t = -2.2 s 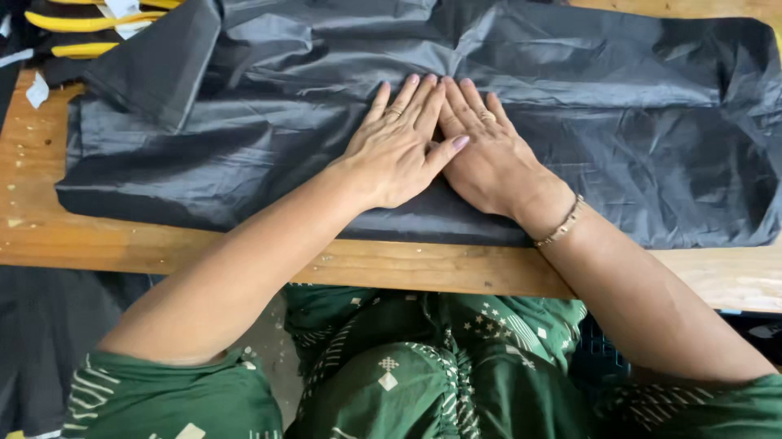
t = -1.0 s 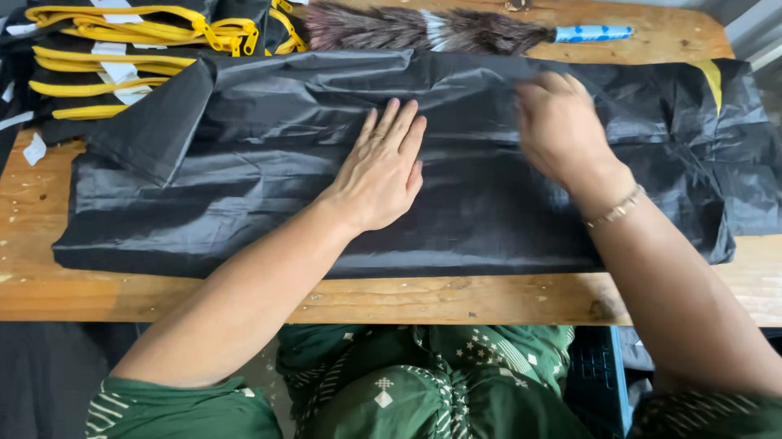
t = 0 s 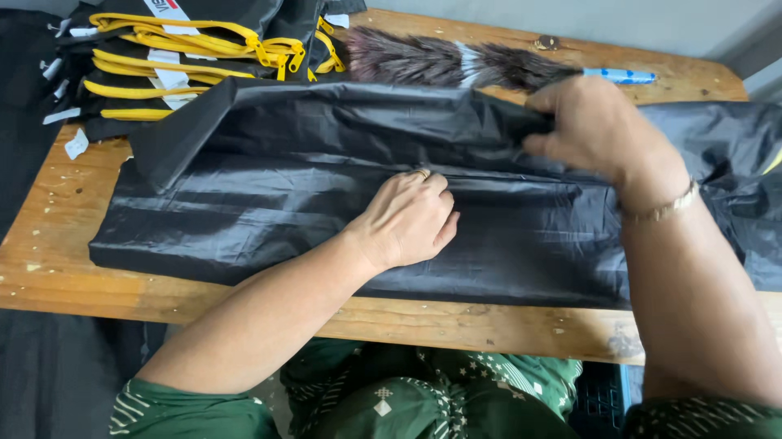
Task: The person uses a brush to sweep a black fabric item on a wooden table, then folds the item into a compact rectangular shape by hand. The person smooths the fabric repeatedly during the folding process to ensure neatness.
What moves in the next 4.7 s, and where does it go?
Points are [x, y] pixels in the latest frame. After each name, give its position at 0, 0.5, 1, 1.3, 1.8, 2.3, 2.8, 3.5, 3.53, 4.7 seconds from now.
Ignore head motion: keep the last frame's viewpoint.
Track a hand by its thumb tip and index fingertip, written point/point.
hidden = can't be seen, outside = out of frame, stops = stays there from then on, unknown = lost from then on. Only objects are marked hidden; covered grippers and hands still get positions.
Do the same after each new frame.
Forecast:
black fabric item with yellow trim: [440, 199] [444, 225] [451, 235] [452, 236] [450, 239] [445, 239] [452, 244] [445, 246] [445, 246] [519, 261]
left hand: [458, 215]/[435, 213] [464, 226]/[446, 216] [472, 243]/[448, 220] [472, 249]/[447, 230] [429, 242]/[408, 233] [421, 284]/[400, 284] [468, 231]/[463, 173] [462, 241]/[453, 179] [463, 241]/[453, 179] [471, 256]/[460, 190]
right hand: [534, 144]/[549, 135] [517, 253]/[520, 251] [510, 264]/[510, 261] [511, 265]/[513, 266] [497, 270]/[485, 250] [499, 273]/[484, 251] [485, 286]/[489, 260] [498, 264]/[541, 207] [512, 264]/[555, 209] [549, 266]/[575, 208]

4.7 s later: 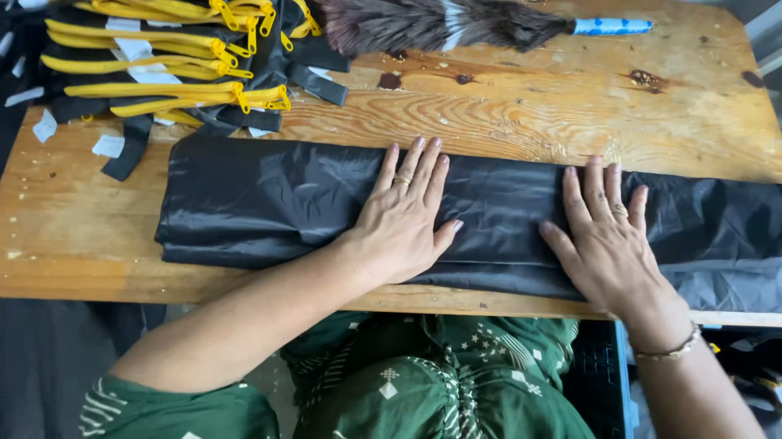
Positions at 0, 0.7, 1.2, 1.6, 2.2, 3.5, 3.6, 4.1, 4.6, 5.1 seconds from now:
black fabric item with yellow trim: [507, 226] [548, 229] [548, 231] [555, 230] [557, 233] [552, 233] [546, 232] [447, 233] [396, 198] [394, 192]
left hand: [459, 225]/[444, 157] [448, 220]/[437, 156] [438, 217]/[436, 156] [438, 218]/[436, 154] [446, 197]/[417, 138] [475, 283]/[498, 231] [468, 277]/[485, 237] [346, 290]/[359, 270] [373, 258]/[379, 218] [422, 221]/[435, 178]
right hand: [538, 230]/[564, 168] [530, 239]/[552, 180] [529, 243]/[557, 183] [465, 235]/[497, 165] [433, 254]/[458, 185] [511, 273]/[515, 258] [496, 289]/[510, 258] [521, 284]/[499, 249] [488, 224]/[473, 188] [425, 282]/[432, 238]

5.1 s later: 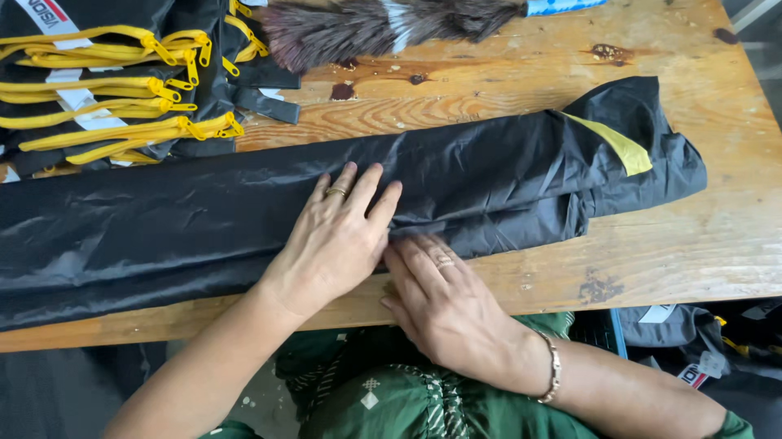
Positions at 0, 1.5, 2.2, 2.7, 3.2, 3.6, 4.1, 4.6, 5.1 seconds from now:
left hand: [385, 229]/[392, 184] [387, 243]/[397, 218] [414, 228]/[395, 215] [458, 197]/[437, 129] [468, 264]/[456, 156] [469, 263]/[442, 159] stops
right hand: [386, 293]/[388, 248] [450, 217]/[489, 153] [457, 183]/[490, 118] [497, 176]/[515, 116] [424, 215]/[443, 136] [477, 158]/[517, 87] [540, 117]/[569, 138] [543, 106]/[555, 129] [558, 126]/[553, 113]

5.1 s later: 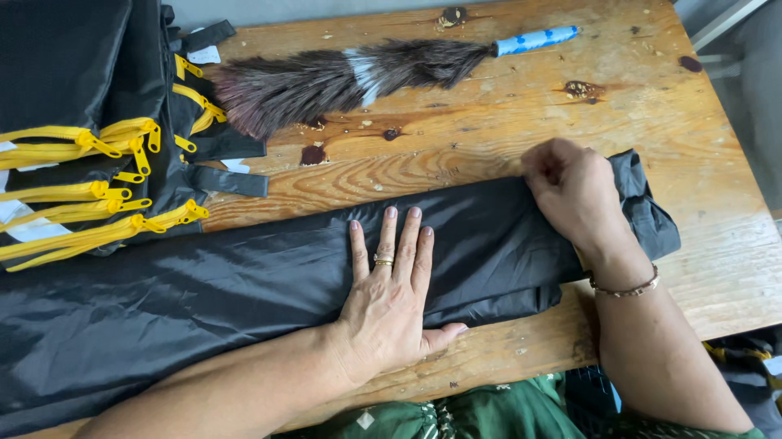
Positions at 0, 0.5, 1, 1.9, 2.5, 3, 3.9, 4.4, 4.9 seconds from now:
left hand: [466, 331]/[428, 228] [465, 327]/[427, 226] [462, 329]/[439, 229] [468, 324]/[419, 225] [468, 326]/[425, 234] [457, 327]/[450, 248] [431, 313]/[439, 274] [442, 279]/[402, 205] [438, 296]/[405, 221]
right hand: [537, 172]/[532, 159] [516, 166]/[509, 163] [547, 154]/[539, 145] [473, 231]/[502, 163] [453, 284]/[448, 211] [464, 315]/[460, 303] [524, 323]/[475, 261] [555, 293]/[502, 248] [428, 337]/[427, 245]

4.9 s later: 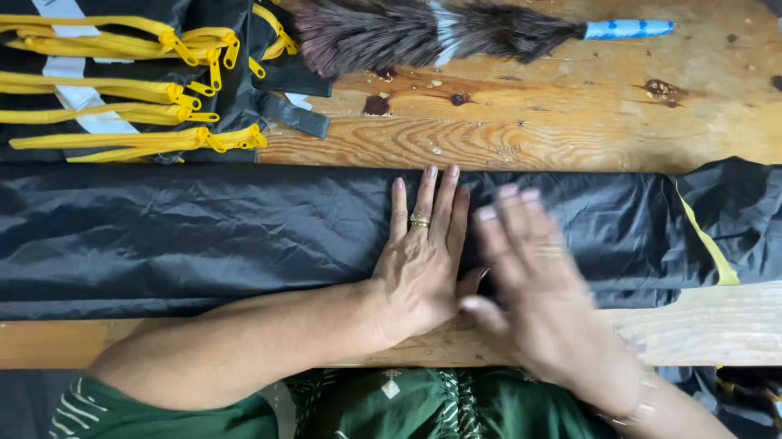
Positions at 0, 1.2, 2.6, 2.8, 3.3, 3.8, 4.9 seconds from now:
black fabric item with yellow trim: [397, 240] [395, 240] [417, 247] [417, 246] [414, 249] [426, 245] [445, 232]
left hand: [480, 271]/[463, 188] [484, 273]/[460, 190] [456, 276]/[446, 192] [455, 280]/[447, 195] [458, 287]/[458, 206] [484, 332]/[469, 262] [541, 283]/[541, 269]
right hand: [467, 307]/[488, 214] [529, 221]/[582, 155] [473, 260]/[502, 181] [447, 282]/[458, 206] [494, 285]/[528, 202] [572, 295]/[542, 273] [622, 256]/[639, 229]

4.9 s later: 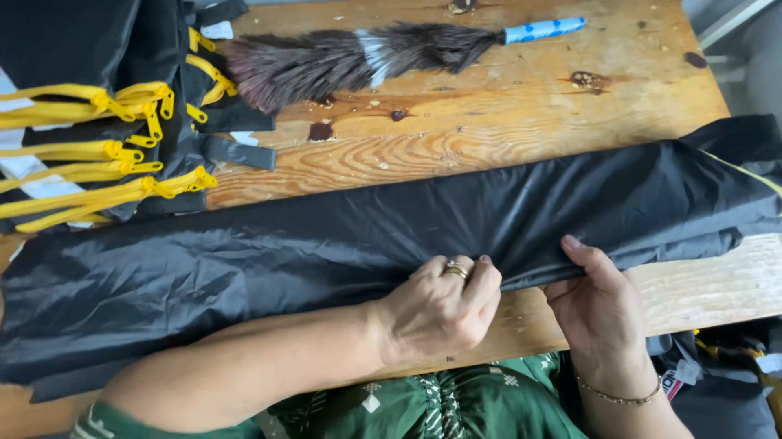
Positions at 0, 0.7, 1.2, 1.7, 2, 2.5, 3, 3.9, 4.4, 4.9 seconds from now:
black fabric item with yellow trim: [397, 244] [391, 243] [390, 245] [293, 257] [276, 269] [262, 277] [246, 277] [252, 274] [256, 283] [257, 274]
left hand: [485, 280]/[487, 266] [488, 320]/[475, 280] [482, 316]/[476, 273] [367, 90]/[404, 161] [335, 199]/[352, 162] [294, 212]/[325, 182] [277, 203]/[276, 174] [255, 155]/[243, 145] [312, 180]/[315, 197] [266, 128]/[281, 137]
right hand: [568, 241]/[580, 213] [572, 261]/[568, 258] [579, 260]/[585, 229] [544, 287]/[476, 220] [541, 287]/[475, 222] [415, 296]/[413, 199] [381, 313]/[388, 213] [384, 318]/[394, 214] stops

